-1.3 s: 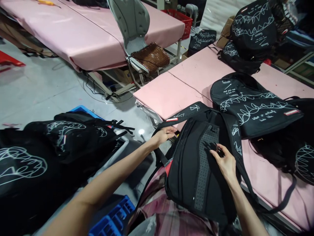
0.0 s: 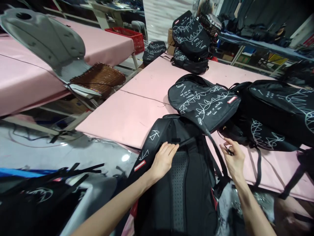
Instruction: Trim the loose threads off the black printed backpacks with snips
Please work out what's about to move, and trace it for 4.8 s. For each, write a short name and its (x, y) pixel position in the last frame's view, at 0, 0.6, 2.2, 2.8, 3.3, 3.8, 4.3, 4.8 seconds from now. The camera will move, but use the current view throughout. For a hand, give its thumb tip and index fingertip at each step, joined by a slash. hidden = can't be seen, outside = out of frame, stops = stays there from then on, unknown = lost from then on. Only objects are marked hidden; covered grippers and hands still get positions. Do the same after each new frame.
black printed backpack: (177, 178) (177, 174) (134, 156) (157, 103) (173, 67) stops
black printed backpack: (204, 102) (204, 102) (204, 102) (204, 102) (204, 102) (195, 111) (176, 173) (179, 172)
small black thread snips: (228, 151) (192, 186) hidden hidden hidden hidden (241, 185) (204, 177)
left hand: (170, 154)/(180, 146) (162, 191)/(159, 180) outside unknown
right hand: (221, 146)/(223, 139) (186, 183)/(186, 172) unknown

